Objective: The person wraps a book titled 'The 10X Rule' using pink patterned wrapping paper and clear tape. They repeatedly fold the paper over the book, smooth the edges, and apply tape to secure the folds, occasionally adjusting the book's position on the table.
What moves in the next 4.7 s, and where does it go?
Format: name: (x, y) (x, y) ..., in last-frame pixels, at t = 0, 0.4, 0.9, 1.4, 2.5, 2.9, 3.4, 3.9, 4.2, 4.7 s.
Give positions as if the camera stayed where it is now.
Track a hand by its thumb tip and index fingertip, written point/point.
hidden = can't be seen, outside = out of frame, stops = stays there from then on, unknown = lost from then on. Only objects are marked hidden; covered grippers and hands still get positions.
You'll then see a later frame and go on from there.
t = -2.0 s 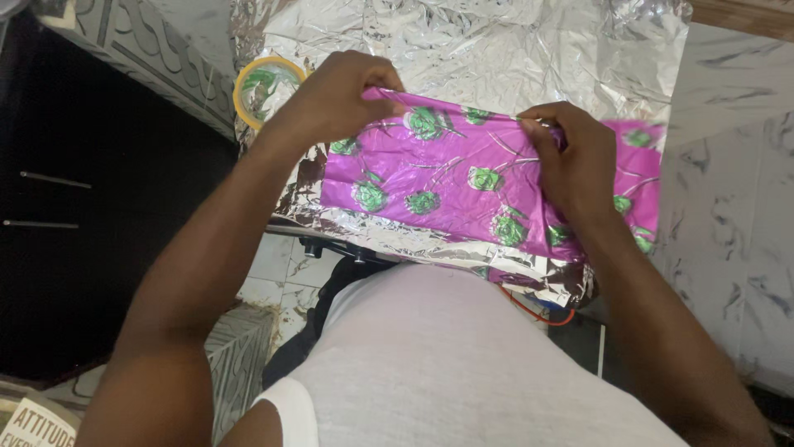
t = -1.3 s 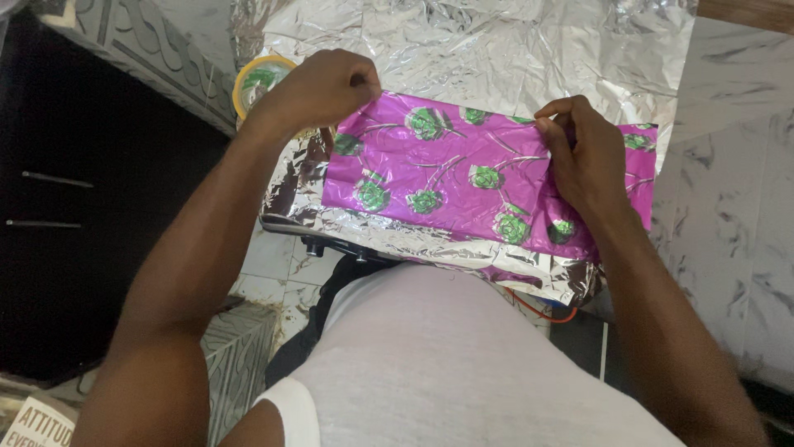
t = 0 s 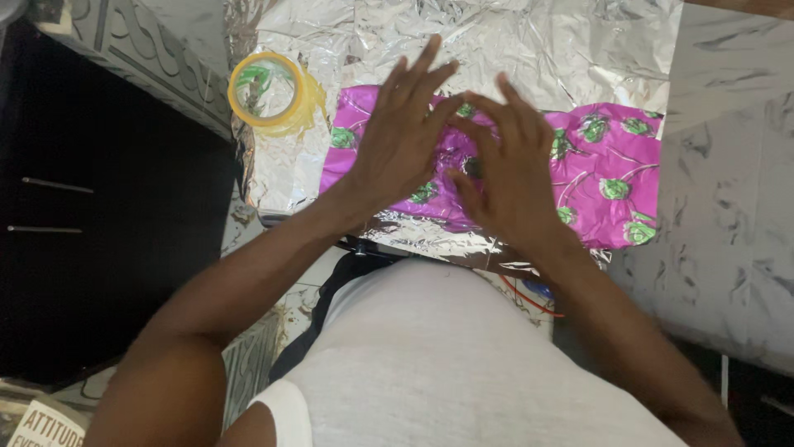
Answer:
pink floral foil wrapping paper: (469, 147) (471, 148) (471, 146) (454, 136) (454, 136) (454, 136) (454, 136) (454, 136) (454, 136) (367, 100)
left hand: (437, 128)/(459, 96) (447, 137)/(450, 88) (452, 149)/(454, 99) (325, 123)/(338, 112) (242, 142)/(246, 124) (241, 105)/(246, 89) (302, 49)/(310, 42) (310, 45)/(345, 74) (304, 77)/(332, 82) (321, 104)/(329, 88)
right hand: (449, 166)/(461, 121) (471, 149)/(500, 94) (456, 159)/(473, 108) (489, 188)/(487, 169) (410, 193)/(448, 184) (333, 210)/(362, 183) (332, 210)/(369, 181) (309, 181)/(331, 178) (341, 210)/(342, 201) (334, 178)/(349, 166)

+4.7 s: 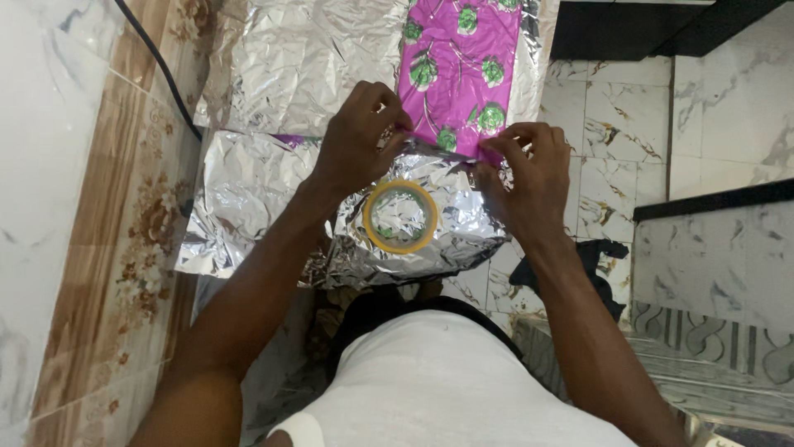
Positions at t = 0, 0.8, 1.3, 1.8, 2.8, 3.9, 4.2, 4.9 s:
pink floral foil wrapping paper: (428, 93) (418, 95) (409, 121) (404, 102) (394, 107) (407, 102) (399, 105) (399, 107)
left hand: (407, 140)/(403, 124) (384, 131)/(390, 116) (393, 157)/(394, 148) (383, 162)/(385, 151) (380, 150)/(381, 142) (394, 154)/(392, 140) (390, 160)/(387, 142) (383, 131)/(383, 124)
right hand: (483, 167)/(486, 147) (486, 156)/(492, 152) (483, 149)/(508, 147) (480, 148)/(504, 128) (480, 149)/(476, 142) (472, 160)/(472, 157) (470, 154)/(470, 153) (476, 139)/(472, 136)

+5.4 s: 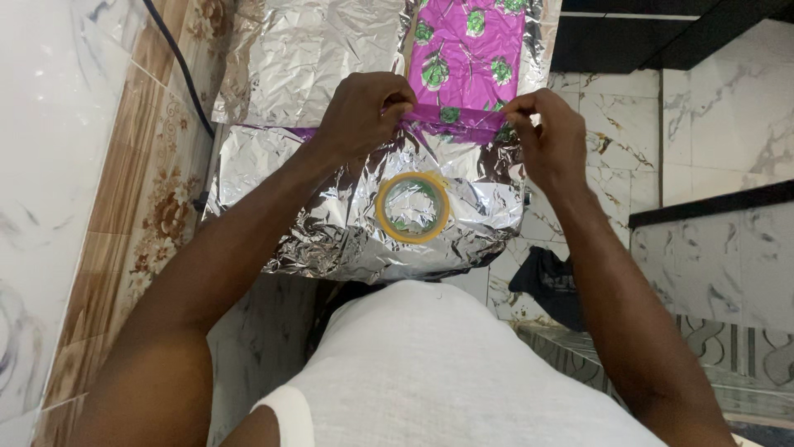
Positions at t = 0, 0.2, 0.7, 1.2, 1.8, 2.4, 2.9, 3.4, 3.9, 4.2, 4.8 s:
pink floral foil wrapping paper: (428, 82) (427, 85) (427, 90) (432, 86) (430, 90) (434, 90) (433, 85) (434, 78) (439, 87) (443, 86) (443, 47)
left hand: (412, 108)/(409, 103) (408, 103)/(410, 98) (408, 104)/(412, 99) (418, 92)/(410, 90) (415, 96)/(410, 85) (417, 95)/(413, 84) (414, 96)/(411, 86) (413, 91)/(413, 82) (404, 76)/(406, 66) (461, 155)/(464, 132) (485, 165)/(501, 109)
right hand: (505, 110)/(508, 108) (507, 108)/(505, 106) (508, 114)/(512, 105) (513, 114)/(514, 108) (510, 109)/(517, 109) (503, 119)/(523, 113) (501, 117)/(515, 118) (443, 150)/(443, 118) (499, 152)/(492, 134) (499, 151)/(494, 129) (559, 175)/(573, 152)

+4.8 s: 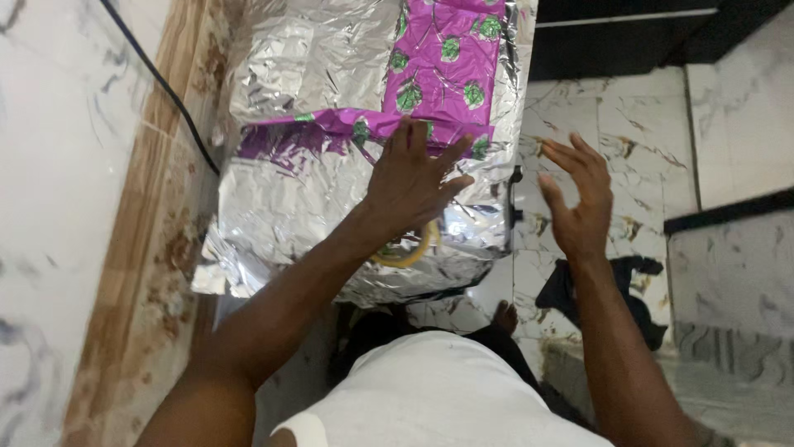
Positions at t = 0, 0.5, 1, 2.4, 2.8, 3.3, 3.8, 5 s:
pink floral foil wrapping paper: (407, 97) (399, 23) (466, 5) outside outside outside outside outside
left hand: (468, 182)/(468, 133) (462, 65)/(444, 64) (505, 86)/(482, 61) (481, 68)/(468, 19) (472, 47)/(469, 17) outside/(459, 9) outside/(436, 32) outside/(439, 33)
right hand: (536, 176)/(543, 154) (602, 169)/(598, 156) (609, 91)/(602, 81) (550, 62)/(506, 62) (568, 72)/(526, 66) outside outside outside

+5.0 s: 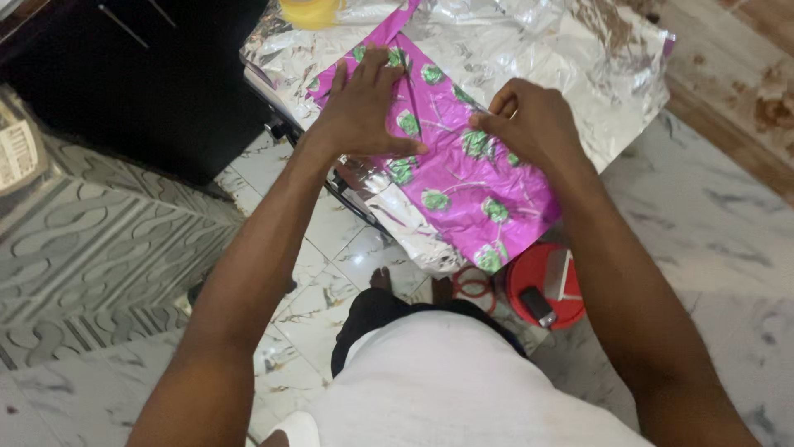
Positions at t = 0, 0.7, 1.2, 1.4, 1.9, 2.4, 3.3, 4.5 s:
pink floral foil wrapping paper: (449, 130) (448, 133) (447, 134) (447, 133) (449, 132) (445, 132) (432, 131) (434, 148)
left hand: (424, 153)/(398, 63) (420, 142)/(386, 64) (422, 153)/(389, 69) (422, 150)/(387, 66) (424, 151)/(387, 63) (421, 151)/(384, 63) (415, 152)/(380, 66) (398, 164)/(401, 83)
right hand: (474, 121)/(498, 115) (477, 123)/(476, 135) (481, 120)/(486, 103) (471, 130)/(475, 99) (532, 132)/(504, 91) (526, 199)/(486, 177) (506, 207)/(471, 204) (385, 93)/(387, 85)

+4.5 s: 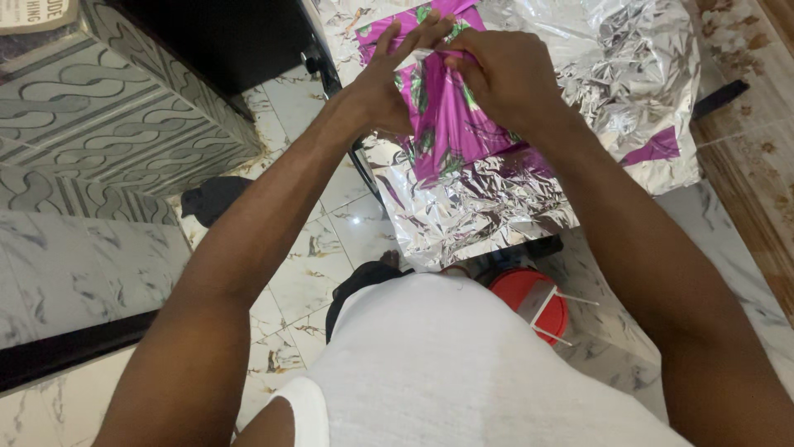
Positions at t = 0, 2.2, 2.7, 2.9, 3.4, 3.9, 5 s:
pink floral foil wrapping paper: (471, 130) (507, 105) (502, 103) (499, 94) (501, 97) (503, 112) (536, 99)
left hand: (425, 135)/(457, 48) (429, 101)/(453, 70) (428, 106)/(466, 43) (424, 97)/(461, 40) (424, 94)/(464, 30) (417, 103)/(462, 39) (441, 105)/(478, 82)
right hand: (443, 57)/(447, 48) (555, 8)/outside (515, 37)/(526, 27) (521, 7)/outside (465, 156)/(450, 98) (473, 142)/(451, 85) (453, 181)/(465, 139)

